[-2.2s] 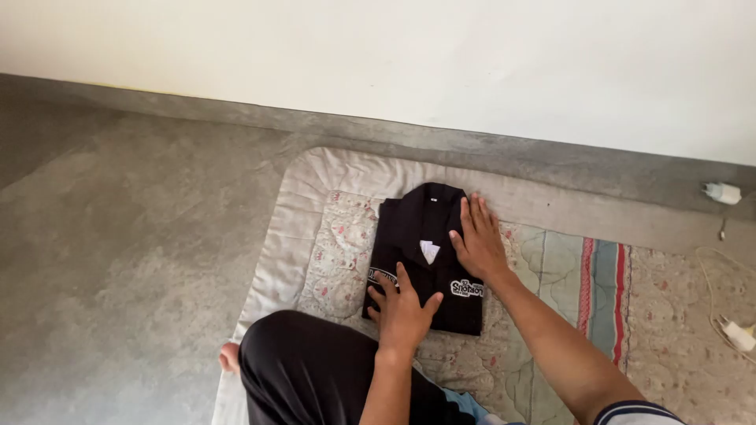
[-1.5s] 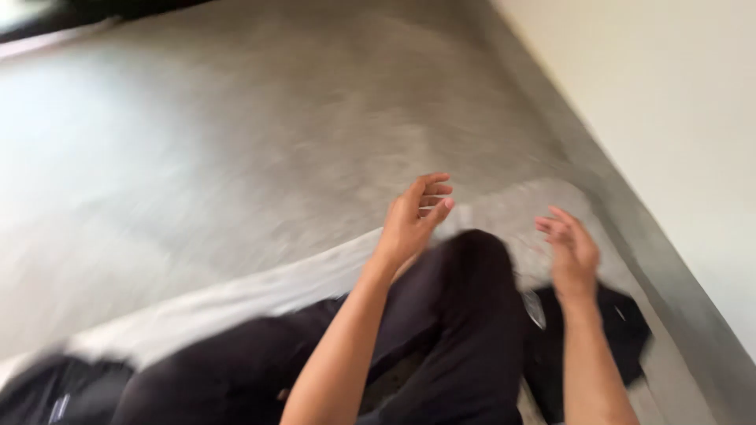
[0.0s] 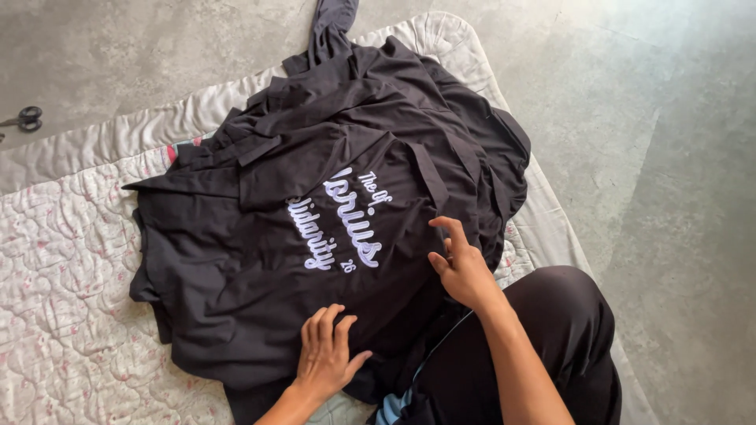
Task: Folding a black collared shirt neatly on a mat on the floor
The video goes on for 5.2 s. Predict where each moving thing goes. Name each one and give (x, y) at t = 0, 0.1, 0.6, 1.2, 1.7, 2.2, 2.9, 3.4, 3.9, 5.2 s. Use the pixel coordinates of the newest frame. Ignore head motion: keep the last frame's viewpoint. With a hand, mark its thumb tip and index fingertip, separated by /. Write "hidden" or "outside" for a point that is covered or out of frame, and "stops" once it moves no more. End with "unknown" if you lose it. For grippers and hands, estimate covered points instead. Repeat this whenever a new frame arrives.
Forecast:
black collared shirt with white lettering: (310, 236) (310, 236) (304, 248) (348, 244) (498, 224) (554, 208) (640, 243) (650, 249) (643, 242) (616, 241)
left hand: (369, 351)/(352, 317) (359, 356)/(339, 322) (315, 349)/(315, 343) (313, 354)/(318, 345) (403, 292)/(417, 278) (472, 232)/(480, 225) (528, 226)/(532, 225) (509, 245)/(513, 241) (502, 244)/(506, 240) (509, 257)/(502, 230)
right hand: (434, 257)/(431, 226) (421, 273)/(417, 238) (437, 264)/(423, 256) (518, 248)/(501, 205) (710, 262)/(699, 219) (726, 270)/(725, 236) outside outside (732, 344)/outside (703, 299)/(695, 277)

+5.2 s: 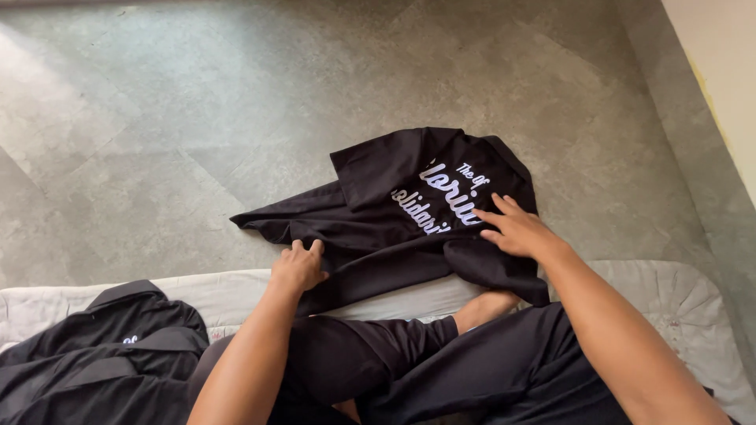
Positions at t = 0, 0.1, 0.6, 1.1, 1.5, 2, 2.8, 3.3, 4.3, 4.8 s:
black collared shirt with white lettering: (402, 220) (400, 220) (425, 182) (423, 187) (417, 192) stops
left hand: (329, 275)/(318, 255) (331, 281)/(314, 253) (333, 262)/(322, 223) (317, 262)/(324, 254) (298, 272)/(308, 270) (284, 297)/(289, 287) (293, 291)/(293, 275) (286, 287)/(290, 268) (295, 283)/(291, 275) (285, 262)/(286, 253)
right hand: (481, 232)/(476, 215) (463, 233)/(457, 212) (466, 210)/(479, 185) (456, 279)/(460, 227) (511, 266)/(481, 256) (512, 239)/(515, 265) (522, 261)/(514, 249) (512, 270)/(512, 256) (512, 265)/(506, 250) (542, 274)/(517, 257)

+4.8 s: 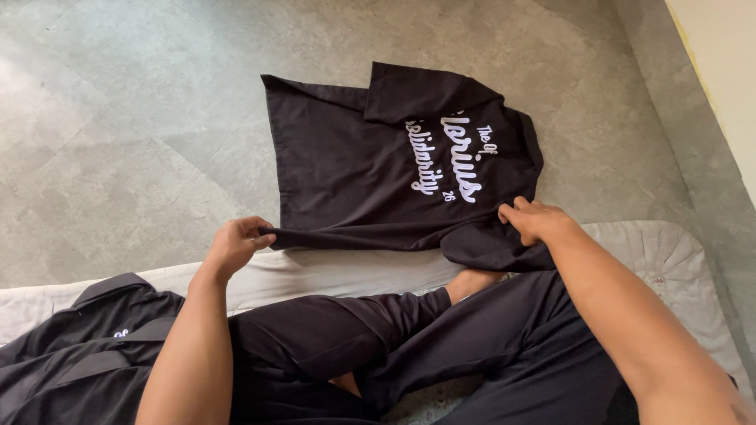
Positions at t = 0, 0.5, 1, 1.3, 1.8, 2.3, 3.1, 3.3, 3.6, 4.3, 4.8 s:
black collared shirt with white lettering: (404, 168) (403, 166) (398, 183) (397, 177) stops
left hand: (274, 242)/(274, 233) (269, 230)/(268, 224) (271, 242)/(272, 240) (267, 221)/(267, 222) (273, 215)/(265, 208) (279, 228)/(266, 224) (275, 251)/(266, 228) (277, 253)/(267, 228) (273, 212)/(258, 211) (269, 209)/(252, 197) (400, 236)/(402, 217)
right hand: (532, 238)/(508, 223) (513, 207)/(493, 201) (513, 202)/(507, 207) (516, 184)/(511, 176) (509, 174)/(498, 162) (523, 189)/(524, 181) (528, 226)/(528, 217) (530, 217)/(529, 211) (516, 189)/(520, 190) (504, 182)/(511, 176) (483, 220)/(477, 215)

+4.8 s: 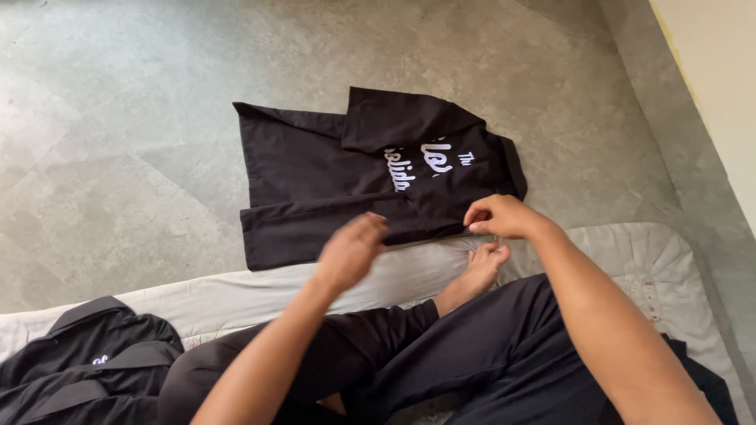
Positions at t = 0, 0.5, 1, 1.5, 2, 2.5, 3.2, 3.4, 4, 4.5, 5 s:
black collared shirt with white lettering: (378, 182) (381, 182) (382, 182) (382, 183) (381, 179) (380, 179) (378, 175) (377, 173) (374, 167) stops
left hand: (386, 249)/(387, 229) (459, 274)/(451, 233) (459, 276)/(452, 233) (407, 278)/(393, 234) (308, 251)/(263, 228) (287, 227)/(279, 208) (252, 211)/(235, 204) (308, 216)/(277, 192) (332, 217)/(299, 186) (329, 218)/(293, 185) (455, 257)/(468, 231)
right hand: (469, 229)/(464, 223) (462, 235)/(453, 225) (447, 232)/(455, 218) (440, 239)/(453, 214) (440, 240)/(453, 212) (438, 230)/(453, 216) (438, 231)/(453, 216) (438, 227)/(453, 212) (436, 215)/(451, 202) (514, 202)/(515, 189) (504, 217)/(507, 204)

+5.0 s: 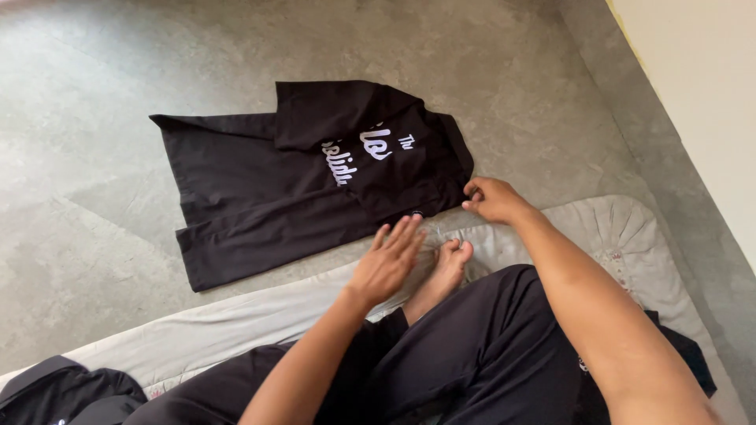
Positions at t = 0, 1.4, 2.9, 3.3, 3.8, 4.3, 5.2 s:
left hand: (415, 261)/(424, 233) (432, 260)/(421, 213) (257, 261)/(211, 249) (342, 241)/(332, 218) (372, 218)/(354, 203) (381, 228)/(375, 224) (389, 228)/(373, 195)
right hand: (464, 208)/(466, 194) (423, 214)/(433, 211) (405, 232)/(433, 226) (434, 200)/(441, 190) (431, 197)/(446, 171) (444, 196)/(449, 179) (387, 240)/(376, 200)

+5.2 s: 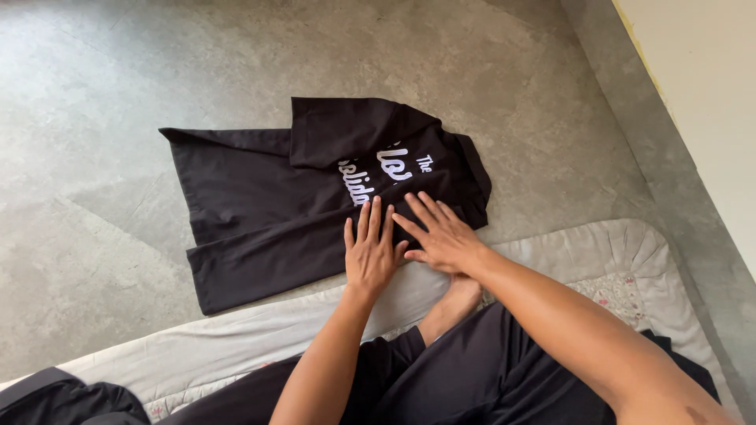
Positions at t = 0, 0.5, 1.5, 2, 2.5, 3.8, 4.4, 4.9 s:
black collared shirt with white lettering: (335, 196) (333, 195) (337, 196) (340, 203) (341, 198) (345, 225) stops
left hand: (406, 242)/(391, 208) (409, 239)/(391, 202) (230, 281)/(186, 241) (237, 306)/(217, 311) (223, 294)/(215, 299) (205, 266)/(174, 256) (189, 181)/(171, 145) (185, 159)/(179, 157)
right hand: (404, 254)/(394, 214) (420, 218)/(427, 180) (424, 224)/(433, 183) (476, 206)/(491, 191) (475, 206)/(511, 185) (473, 204)/(494, 167) (395, 128)/(392, 114) (449, 103)/(448, 103)

